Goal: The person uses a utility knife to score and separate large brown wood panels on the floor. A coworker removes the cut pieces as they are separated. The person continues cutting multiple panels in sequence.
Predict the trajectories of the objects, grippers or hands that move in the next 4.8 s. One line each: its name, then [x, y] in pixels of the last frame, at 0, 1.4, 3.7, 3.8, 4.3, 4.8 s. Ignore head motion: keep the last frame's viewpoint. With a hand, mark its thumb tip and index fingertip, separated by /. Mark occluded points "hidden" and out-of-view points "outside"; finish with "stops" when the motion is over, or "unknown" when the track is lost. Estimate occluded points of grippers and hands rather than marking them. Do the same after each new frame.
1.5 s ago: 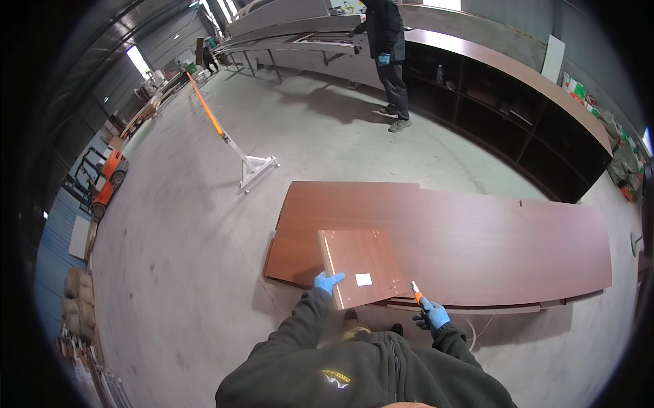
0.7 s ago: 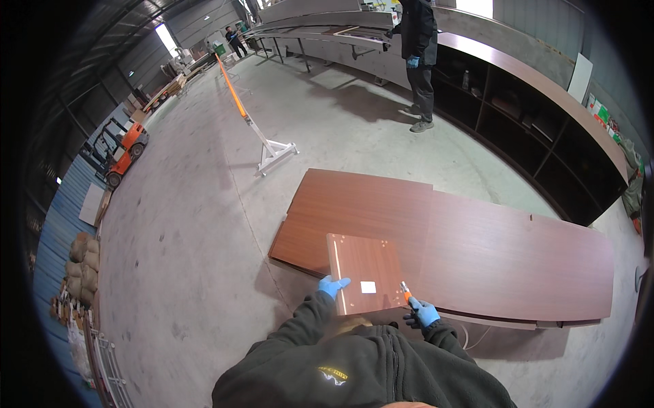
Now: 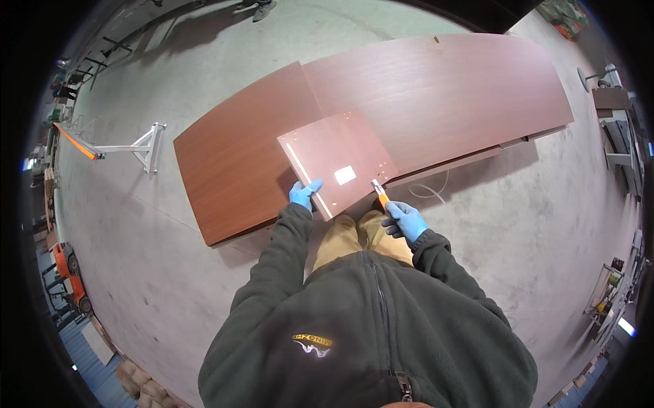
orange utility knife: [383, 198] [352, 212] [291, 181] [308, 184] [330, 200] [332, 190]
left hand: [318, 182]/[314, 176] [300, 177]/[287, 159] [335, 199]/[330, 176] [335, 205]/[330, 178] [330, 202]/[326, 176] [330, 202]/[326, 170]
right hand: [389, 204]/[385, 208] [354, 217]/[356, 222] [294, 184]/[300, 196] [312, 187]/[316, 198] [336, 204]/[336, 210] [336, 192]/[337, 203]

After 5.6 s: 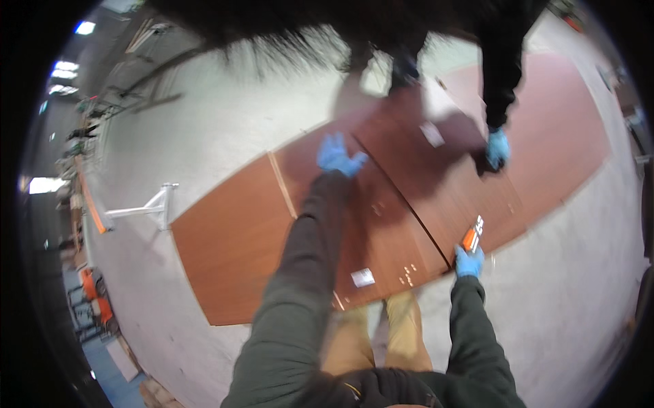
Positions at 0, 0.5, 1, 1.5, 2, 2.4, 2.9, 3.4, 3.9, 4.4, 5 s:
orange utility knife: [471, 238] [471, 247] [482, 225] [483, 164] [431, 129] [424, 131] [425, 135] [422, 136] [432, 178] [450, 264] [513, 252]
medium brown panel with white label: [437, 175] [433, 161] [435, 153] [416, 122] [350, 140] [343, 153] [347, 158] [349, 162] [361, 175] stops
medium brown panel with white label: hidden hidden hidden hidden hidden hidden hidden hidden [306, 3] [306, 3] [504, 202]
left hand: [365, 158]/[338, 132] [395, 150]/[370, 114] [390, 150]/[366, 115] [361, 153]/[334, 131] [324, 207]/[294, 197] [324, 220]/[293, 209] [326, 226]/[295, 214] [329, 229]/[297, 217] [332, 241]/[305, 230] [386, 239]/[360, 216] [444, 207]/[420, 204]
right hand: [457, 248]/[467, 248] [461, 252]/[467, 255] [469, 235]/[474, 237] [476, 176]/[481, 179] [432, 143]/[440, 142] [426, 146]/[434, 145] [425, 149]/[433, 148] [423, 149]/[432, 147] [434, 192]/[438, 187] [448, 279]/[452, 270] [500, 251]/[503, 254]

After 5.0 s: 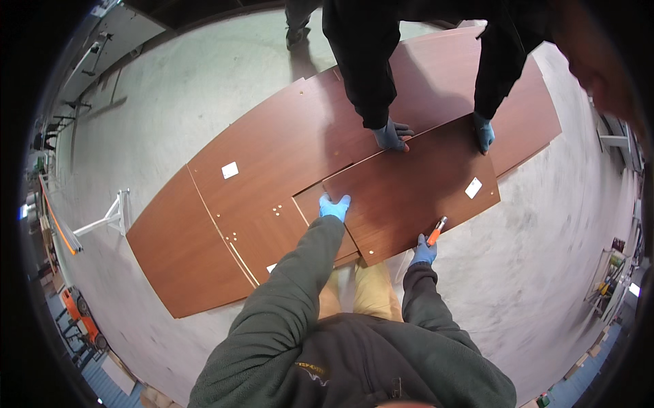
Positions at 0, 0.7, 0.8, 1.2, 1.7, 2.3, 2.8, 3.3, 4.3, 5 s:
orange utility knife: [434, 235] [444, 203] [443, 194] [434, 165] [419, 152] [414, 148] [426, 170] [403, 250] [403, 286] [410, 288]
medium brown panel with white label: [414, 189] [427, 161] [427, 155] [418, 140] [411, 123] [412, 116] stops
small narrow brown panel: hidden hidden hidden hidden hidden hidden hidden hidden [342, 190] [347, 236]
left hand: [348, 196]/[327, 193] [366, 158]/[355, 153] [363, 154]/[354, 150] [354, 139]/[342, 137] [374, 137]/[348, 121] [378, 166]/[358, 138] [406, 175]/[393, 157] [332, 275]/[327, 270] [321, 276]/[311, 277] [352, 267]/[365, 271]
right hand: [420, 234]/[425, 236] [432, 206]/[437, 204] [430, 201]/[435, 199] [425, 173]/[430, 175] [416, 162]/[422, 164] [411, 160]/[417, 160] [416, 181]/[421, 181] [397, 259]/[399, 259] [401, 295]/[404, 292] [410, 296]/[411, 294]

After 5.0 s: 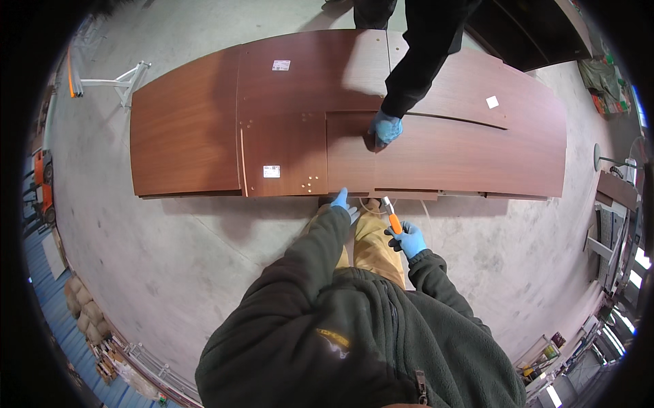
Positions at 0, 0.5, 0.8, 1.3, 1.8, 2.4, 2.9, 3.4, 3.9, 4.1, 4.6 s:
orange utility knife: [394, 221] [386, 209] [384, 199] [350, 160] [307, 170] [286, 200] [359, 217] [365, 241] [427, 253] [447, 249] [458, 254]
left hand: [340, 187]/[347, 202] [341, 177]/[351, 185] [333, 180]/[304, 184] [341, 186]/[314, 169] [341, 183]/[317, 168] [344, 192]/[319, 178] [311, 195]/[305, 197] [331, 219]/[328, 222] [367, 219]/[361, 220] [394, 218]/[385, 216] [387, 226]/[380, 226]
right hand: [391, 229]/[391, 229] [385, 218]/[388, 221] [382, 205]/[388, 213] [349, 168]/[356, 175] [305, 174]/[315, 182] [289, 202]/[299, 203] [364, 221]/[365, 231] [371, 251]/[369, 253] [432, 262]/[422, 262] [453, 257]/[441, 259] [461, 261]/[452, 264]

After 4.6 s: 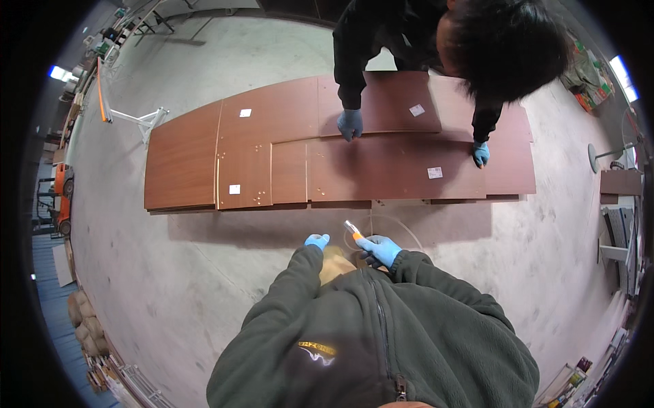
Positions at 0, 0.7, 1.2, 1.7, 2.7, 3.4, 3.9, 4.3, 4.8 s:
orange utility knife: [357, 235] [328, 222] [312, 220] [325, 218] [339, 217] [355, 213] [363, 211] [365, 209] [364, 203]
left hand: [328, 235]/[324, 238] [309, 219]/[304, 222] [294, 228]/[291, 231] [305, 227]/[301, 231] [317, 233]/[312, 236] [322, 227]/[317, 229] [326, 228]/[324, 230] [334, 224]/[329, 227] [330, 223]/[325, 226]
right hand: [357, 239]/[357, 249] [329, 227]/[332, 233] [312, 224]/[317, 231] [326, 221]/[332, 229] [342, 218]/[349, 228] [355, 216]/[360, 227] [362, 214]/[371, 228] [368, 212]/[373, 222] [367, 207]/[373, 218]

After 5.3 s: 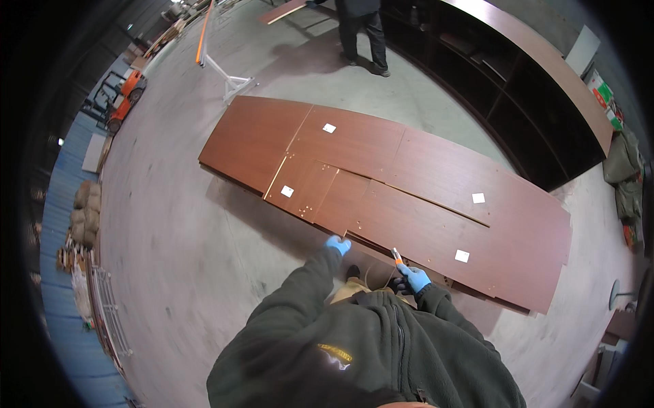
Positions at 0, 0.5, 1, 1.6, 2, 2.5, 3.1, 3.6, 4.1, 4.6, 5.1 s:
orange utility knife: [399, 261] [389, 259] [347, 217] [335, 214] [330, 212] [333, 199] [317, 166] [309, 176] [238, 173] [211, 135] [203, 153]
long plain brown panel: [284, 11] [284, 11] [284, 11] [254, 123] [236, 126] [245, 133] [258, 143] [256, 151] [239, 148] [236, 139] [246, 138]
left hand: [350, 242]/[341, 241] [310, 166]/[296, 162] [264, 148]/[268, 158] [271, 168]/[274, 182] [275, 194]/[270, 207] [287, 203]/[283, 218] [293, 211]/[292, 223] [297, 212]/[295, 222] [265, 201]/[267, 206] [258, 185]/[257, 195] [258, 186]/[257, 191]
right hand: [400, 264]/[398, 273] [389, 260]/[390, 270] [347, 219]/[347, 228] [334, 215]/[336, 223] [329, 213]/[332, 223] [332, 199]/[337, 210] [315, 175]/[319, 172] [309, 172]/[314, 186] [237, 173]/[242, 179] [209, 134]/[216, 142] [201, 151]/[208, 151]

